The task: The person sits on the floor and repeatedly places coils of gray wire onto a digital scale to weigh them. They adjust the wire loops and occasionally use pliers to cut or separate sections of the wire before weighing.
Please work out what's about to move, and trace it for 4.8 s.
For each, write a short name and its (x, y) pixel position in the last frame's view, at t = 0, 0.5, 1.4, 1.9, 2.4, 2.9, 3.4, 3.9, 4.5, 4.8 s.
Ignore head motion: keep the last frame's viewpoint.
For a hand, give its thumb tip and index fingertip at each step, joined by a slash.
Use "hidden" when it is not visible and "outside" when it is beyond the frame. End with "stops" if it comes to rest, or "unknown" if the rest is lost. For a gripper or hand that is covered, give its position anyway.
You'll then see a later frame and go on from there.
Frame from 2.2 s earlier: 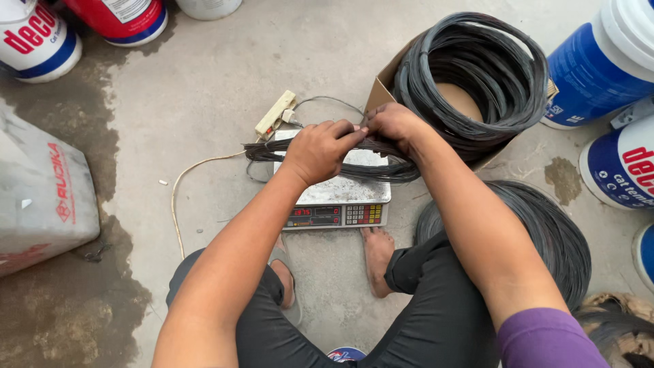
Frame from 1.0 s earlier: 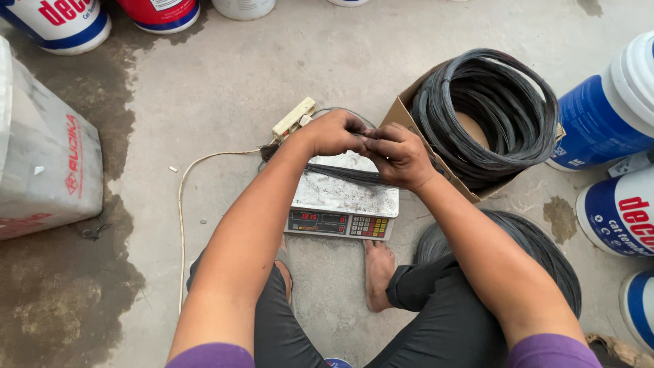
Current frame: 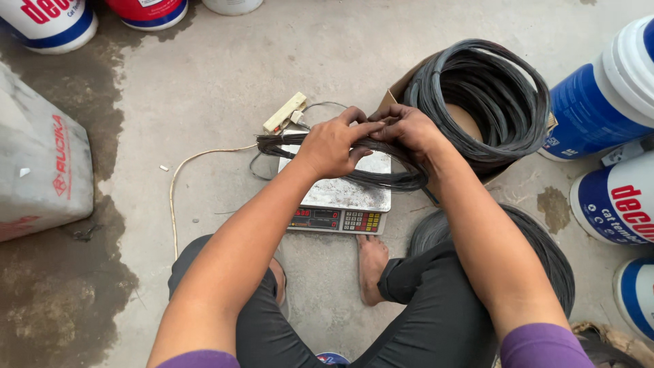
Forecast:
dark gray wire coil: (342, 158) (346, 156) (331, 146) (356, 132) (354, 120) (342, 97) (343, 122) (354, 138) (335, 147) (323, 166)
left hand: (368, 151)/(379, 129) (373, 147)/(379, 129) (346, 132)/(354, 116) (299, 138)/(291, 111) (289, 111)/(272, 109) (421, 215)/(398, 147) (388, 213)/(374, 185) (355, 213)/(352, 200) (374, 181)/(367, 174) (369, 200)/(359, 192)
right hand: (366, 139)/(371, 122) (375, 155)/(367, 149) (353, 131)/(357, 111) (406, 128)/(418, 115) (420, 98)/(423, 110) (390, 80)/(400, 102) (383, 94)/(391, 115) (398, 113)/(402, 128) (366, 149)/(378, 158) (365, 168)/(369, 169)

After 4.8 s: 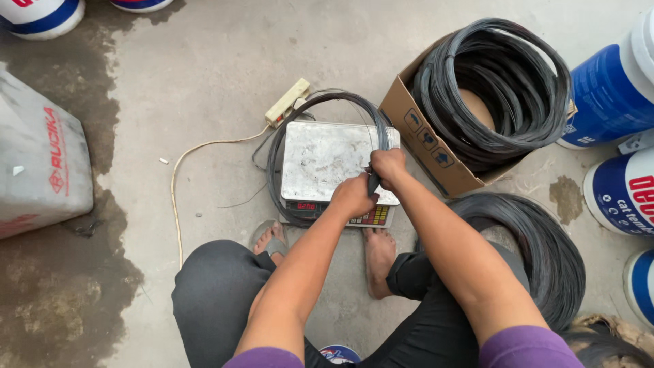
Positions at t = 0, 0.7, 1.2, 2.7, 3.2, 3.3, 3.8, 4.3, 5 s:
dark gray wire coil: (328, 159) (300, 157) (283, 116) (334, 163) (333, 156) (334, 158) (334, 167) stops
left hand: (377, 196)/(366, 186) (346, 205)/(343, 206) (401, 180)/(381, 155) (336, 137)/(320, 144) (332, 149)/(313, 139) (330, 150)/(315, 139) (339, 129)/(331, 142) (352, 131)/(337, 144) (360, 141)/(342, 149)
right hand: (372, 161)/(377, 161) (361, 143)/(373, 149) (334, 90)/(351, 96) (362, 86)/(387, 100) (354, 139)/(358, 92) (348, 148)/(346, 92) (337, 131)/(336, 112) (347, 142)/(346, 121) (358, 140)/(358, 138)

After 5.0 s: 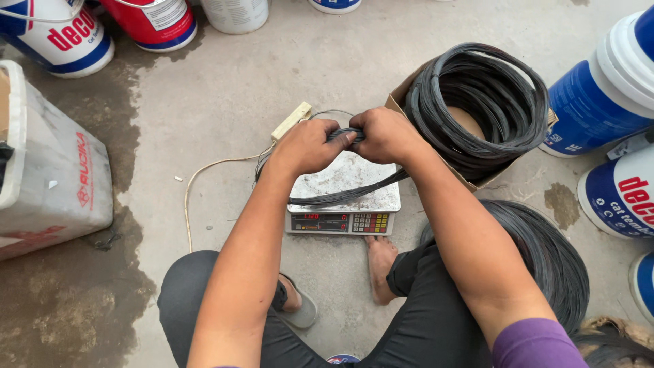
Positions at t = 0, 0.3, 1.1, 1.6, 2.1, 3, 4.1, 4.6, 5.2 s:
dark gray wire coil: (334, 167) (285, 182) (210, 268) (205, 258) (205, 253) (244, 221) (400, 202) (424, 203) (385, 226)
left hand: (351, 139)/(338, 149) (296, 144)/(283, 158) (189, 217)/(193, 229) (187, 208)/(193, 221) (189, 204)/(194, 218) (219, 162)/(218, 181) (401, 137)/(389, 162) (439, 141)/(417, 161) (408, 162)/(389, 176)
right hand: (351, 143)/(352, 142) (302, 142)/(309, 145) (215, 231)/(217, 219) (266, 195)/(268, 191) (267, 190)/(269, 186) (261, 153)/(278, 168) (435, 146)/(445, 168) (461, 154)/(473, 178) (422, 176)/(422, 187)

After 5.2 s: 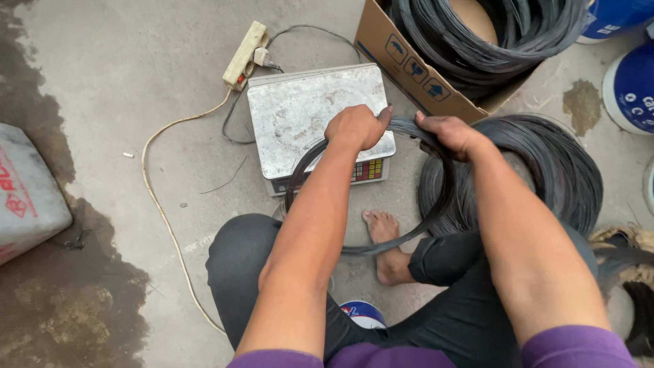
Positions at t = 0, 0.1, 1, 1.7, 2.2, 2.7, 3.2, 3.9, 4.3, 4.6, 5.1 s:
dark gray wire coil: (370, 186) (365, 187) (357, 174) (364, 222) (344, 175) (335, 102) (362, 89) (355, 116) (375, 123) (374, 123) (356, 109)
thin tie wire strand: hidden hidden hidden hidden outside outside (359, 97) (430, 47) outside outside (375, 100)
left hand: (390, 110)/(368, 126) (379, 107)/(361, 126) (356, 106)/(342, 130) (397, 148)/(361, 171) (382, 155)/(350, 145) (372, 74)/(342, 81) (397, 47)/(343, 78) (400, 119)/(365, 111) (421, 124)/(377, 122) (404, 132)/(367, 123) (390, 91)/(348, 96)
right hand: (410, 114)/(412, 125) (408, 111)/(405, 123) (405, 132)/(404, 126) (513, 26)/(499, 36) (466, 67)/(447, 65) (430, 85)/(433, 58) (347, 150)/(340, 148) (395, 72)/(429, 75) (490, 14)/outside outside (379, 83)/(369, 94)

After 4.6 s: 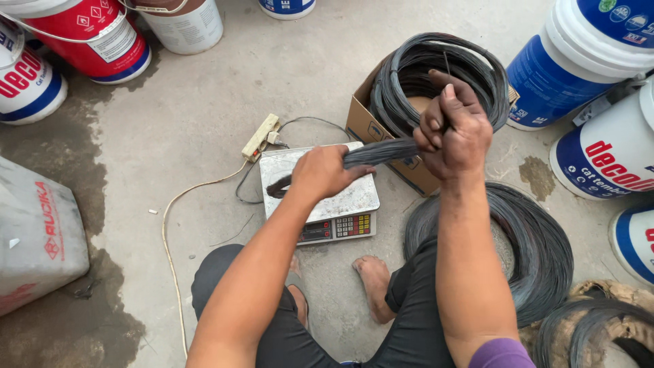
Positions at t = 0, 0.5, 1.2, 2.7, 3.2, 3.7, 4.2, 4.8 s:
dark gray wire coil: (349, 166) (335, 154) (339, 155) (327, 159) (321, 161) (326, 157) (331, 154) (337, 159)
thin tie wire strand: (448, 74) (352, 154) (347, 133) (348, 91) (349, 123) (359, 118) (356, 137) hidden
left hand: (369, 170)/(345, 167) (355, 140)/(331, 148) (347, 149)/(347, 128) (348, 138)/(354, 132) (340, 131)/(340, 122) (358, 142)/(347, 124) (351, 139)/(346, 130) (357, 145)/(348, 145)
right hand: (448, 86)/(437, 71) (353, 142)/(347, 150) (353, 133)/(350, 142) (374, 129)/(352, 120) (348, 122)/(349, 122) (358, 114)/(358, 119) (363, 140)/(359, 142) (343, 139)/(342, 141)

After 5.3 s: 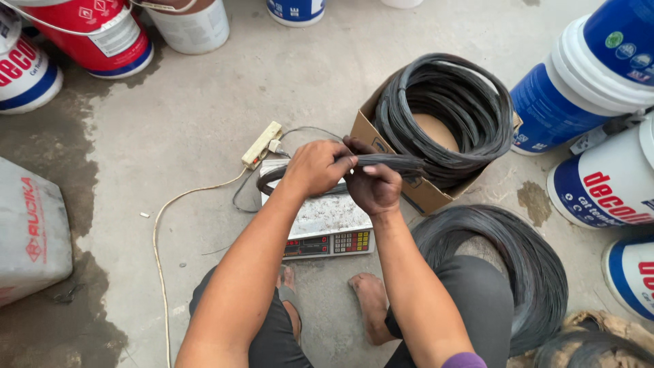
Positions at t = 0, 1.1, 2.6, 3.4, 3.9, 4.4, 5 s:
thin tie wire strand: hidden (356, 113) (351, 111) (364, 154) (363, 150) (363, 154) (371, 155)
left hand: (356, 161)/(351, 166) (352, 157)/(349, 158) (356, 157)/(350, 152) (350, 155)/(342, 155) stops
right hand: (365, 169)/(354, 144) (361, 166)/(353, 134) (374, 151)/(364, 136) (347, 158)/(352, 152) (376, 140)/(359, 137) (348, 164)/(353, 156) (386, 138)/(362, 144)

